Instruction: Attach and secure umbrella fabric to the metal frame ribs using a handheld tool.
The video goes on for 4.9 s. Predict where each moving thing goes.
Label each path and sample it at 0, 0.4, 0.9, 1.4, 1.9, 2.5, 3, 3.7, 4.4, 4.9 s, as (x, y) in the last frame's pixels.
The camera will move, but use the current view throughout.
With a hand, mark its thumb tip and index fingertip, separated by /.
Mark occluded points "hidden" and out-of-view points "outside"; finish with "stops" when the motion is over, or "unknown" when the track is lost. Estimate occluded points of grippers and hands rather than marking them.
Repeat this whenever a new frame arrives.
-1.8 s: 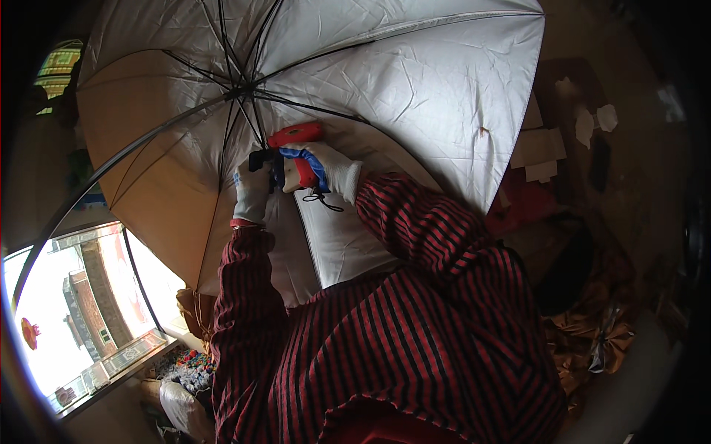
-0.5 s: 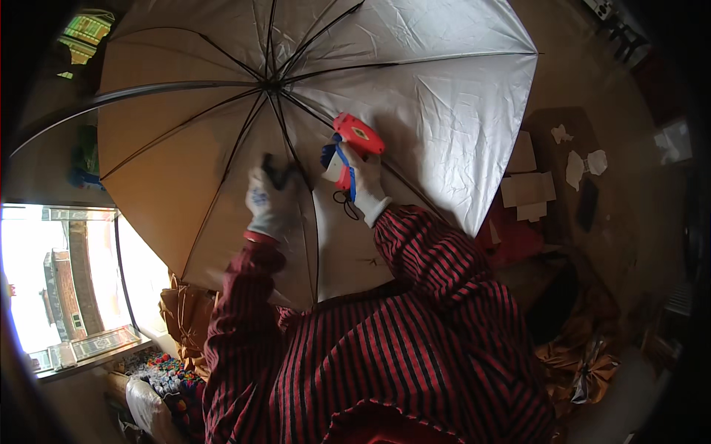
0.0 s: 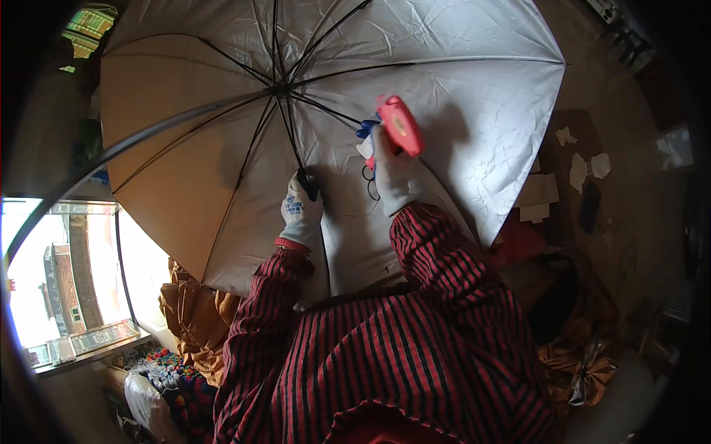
red tagging gun with yellow label: (393, 133) (342, 159) (318, 157) (315, 161) (325, 162) (324, 157) (318, 153) (350, 152) (383, 123) (326, 151)
left hand: (316, 187)/(299, 171) (302, 185)/(289, 172) (295, 164)/(290, 159) (293, 165)/(290, 161) (289, 165)/(291, 160) (291, 163)/(294, 161) (298, 167)/(290, 164) (316, 183)/(289, 160) (312, 203)/(295, 185) (294, 184)/(288, 178)
right hand: (375, 130)/(375, 128) (334, 166)/(333, 162) (308, 165)/(309, 172) (306, 168)/(312, 177) (311, 173)/(305, 162) (315, 156)/(304, 163) (307, 152)/(303, 160) (337, 156)/(341, 145) (368, 120)/(369, 114) (315, 157)/(316, 160)

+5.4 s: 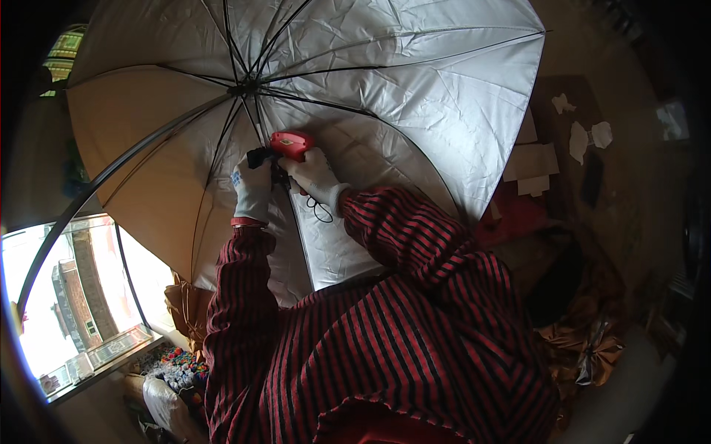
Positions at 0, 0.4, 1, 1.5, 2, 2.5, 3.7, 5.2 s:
open umbrella with silver lining: (289, 120) (290, 122) (287, 123) (286, 124) (287, 116) (277, 100) (296, 122) (290, 125)
left hand: (267, 158)/(266, 154) (264, 156)/(267, 153) (264, 154)/(268, 154) (264, 155)/(268, 153) (272, 155)/(270, 158) (206, 135)/(198, 127) (276, 162)/(272, 159) (266, 162)/(267, 158)
right hand: (282, 160)/(285, 168) (282, 162)/(282, 160) (296, 151)/(281, 151) (288, 151)/(279, 154) (278, 147)/(277, 150) (272, 164)/(266, 154) (289, 151)/(293, 164) (293, 154)/(283, 158)

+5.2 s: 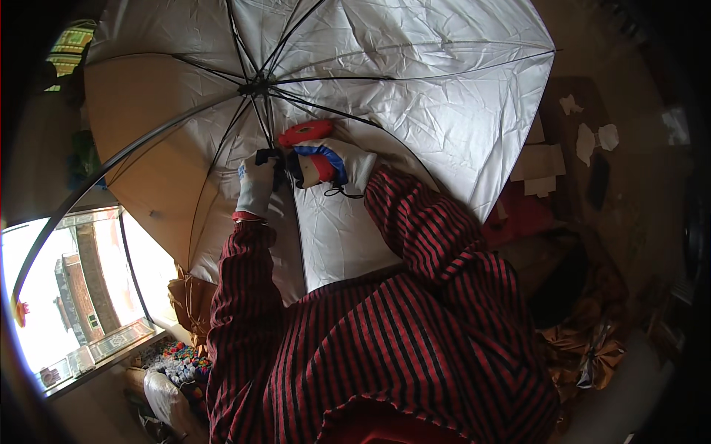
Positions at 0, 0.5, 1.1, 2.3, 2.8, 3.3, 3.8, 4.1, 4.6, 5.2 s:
open umbrella with silver lining: (298, 120) (299, 117) (277, 110) (267, 103) (275, 107) (281, 133) (282, 131) (290, 133) (292, 133) (283, 134)
red tagging gun with yellow label: (309, 144) (300, 145) (465, 125) (544, 212) (533, 216) stops
red tagging gun with white label: (497, 214) (497, 214) (497, 214) (497, 214) (523, 180) (467, 200) (336, 129) (306, 193) (305, 200) (314, 193)
right hand: (301, 149)/(291, 153) (284, 147)/(282, 153) (451, 129)/(420, 122) (512, 215)/(534, 212) (487, 208)/(496, 199) (498, 176)/(496, 177) (327, 150)/(331, 143) (300, 195)/(302, 192) (296, 206)/(299, 204) (304, 197)/(306, 197)

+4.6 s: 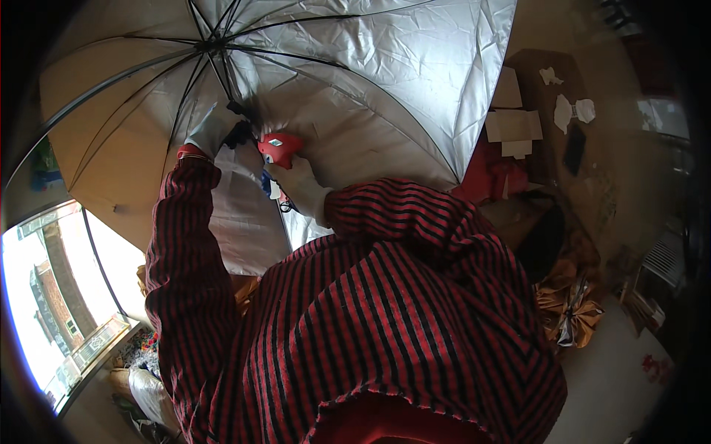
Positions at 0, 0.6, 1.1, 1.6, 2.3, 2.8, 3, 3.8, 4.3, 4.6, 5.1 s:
open umbrella with silver lining: (261, 91) (252, 92) (247, 90) (250, 87) (266, 78) (266, 81) (266, 81) (267, 80) (262, 73) (243, 62) (270, 80)
red tagging gun with white label: (279, 157) (288, 149) (291, 143) (286, 148) (309, 98) (299, 121) (290, 137) (290, 142) (283, 138) (269, 101) (290, 118)
left hand: (247, 118)/(247, 120) (243, 116)/(246, 118) (239, 114)/(246, 114) (241, 119)/(249, 120) (257, 108)/(223, 99) (252, 104)/(251, 109) (254, 104)/(250, 109) (246, 106)/(246, 111) (247, 108)/(245, 116) (173, 91)/(168, 90) (245, 108)/(234, 111)
right hand: (267, 166)/(270, 164) (275, 157)/(277, 157) (277, 148)/(273, 155) (270, 148)/(270, 149) (300, 109)/(300, 102) (285, 133)/(289, 133) (275, 144)/(273, 147) (275, 146)/(271, 152) (269, 140)/(264, 145) (255, 114)/(255, 111) (281, 131)/(281, 130)

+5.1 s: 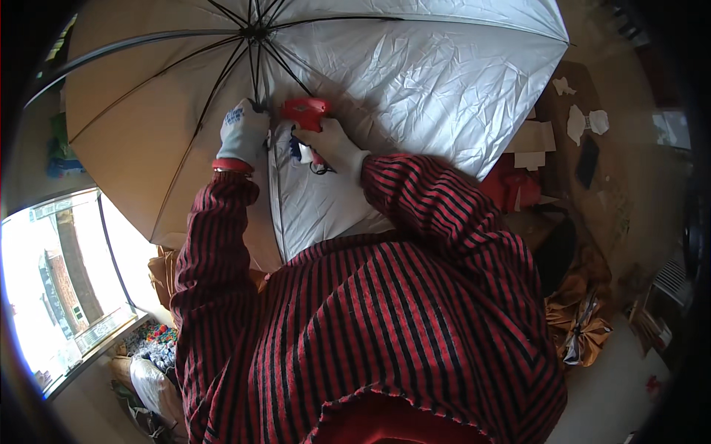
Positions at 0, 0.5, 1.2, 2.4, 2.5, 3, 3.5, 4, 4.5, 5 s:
red tagging gun with white label: (306, 121) (296, 154) (298, 155) (301, 151) (297, 148) (310, 117) (307, 135) (304, 147) stops
left hand: (263, 111)/(253, 113) (267, 107)/(265, 113) (269, 111)/(268, 122) (268, 115)/(270, 122) (254, 107)/(255, 114) (219, 98)/(199, 91) (266, 99)/(265, 108) (268, 106)/(266, 112) (266, 103)/(271, 105) (264, 104)/(270, 104)
right hand: (298, 134)/(297, 133) (282, 159)/(283, 162) (285, 159)/(283, 162) (289, 149)/(285, 157) (286, 147)/(283, 154) (295, 128)/(296, 127) (294, 144)/(298, 146) (291, 152)/(289, 156) (296, 145)/(288, 152) (294, 146)/(288, 154)

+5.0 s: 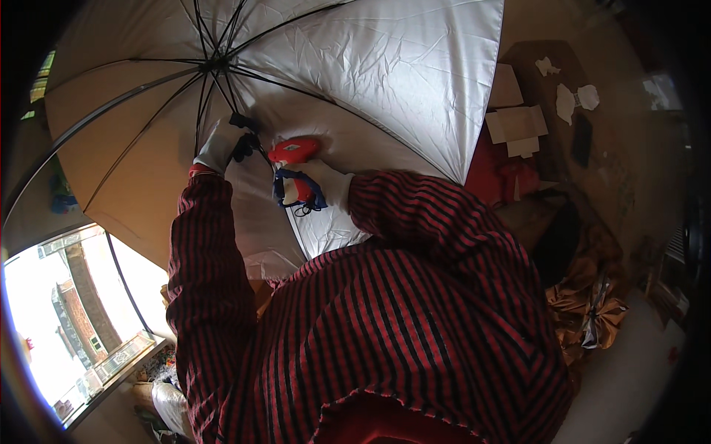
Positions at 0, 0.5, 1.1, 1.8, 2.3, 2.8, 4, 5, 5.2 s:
open umbrella with silver lining: (261, 102) (261, 101) (240, 88) (266, 103) stops
red tagging gun with white label: (295, 160) (294, 157) (280, 133) (293, 157) (289, 164) (295, 154) (290, 165) stops
left hand: (249, 128)/(255, 127) (254, 127)/(258, 129) (189, 118)/(189, 116) (256, 124)/(244, 126) (252, 126)/(253, 131) (247, 124)/(253, 125) (255, 131)/(255, 140) (250, 130)/(253, 134) (248, 131)/(253, 133)
right hand: (283, 165)/(279, 173) (283, 160)/(278, 169) (275, 142)/(270, 147) (279, 165)/(280, 167) (278, 175)/(281, 176) (285, 163)/(280, 167) (275, 174)/(276, 173) (284, 168)/(280, 175) (283, 166)/(276, 174)

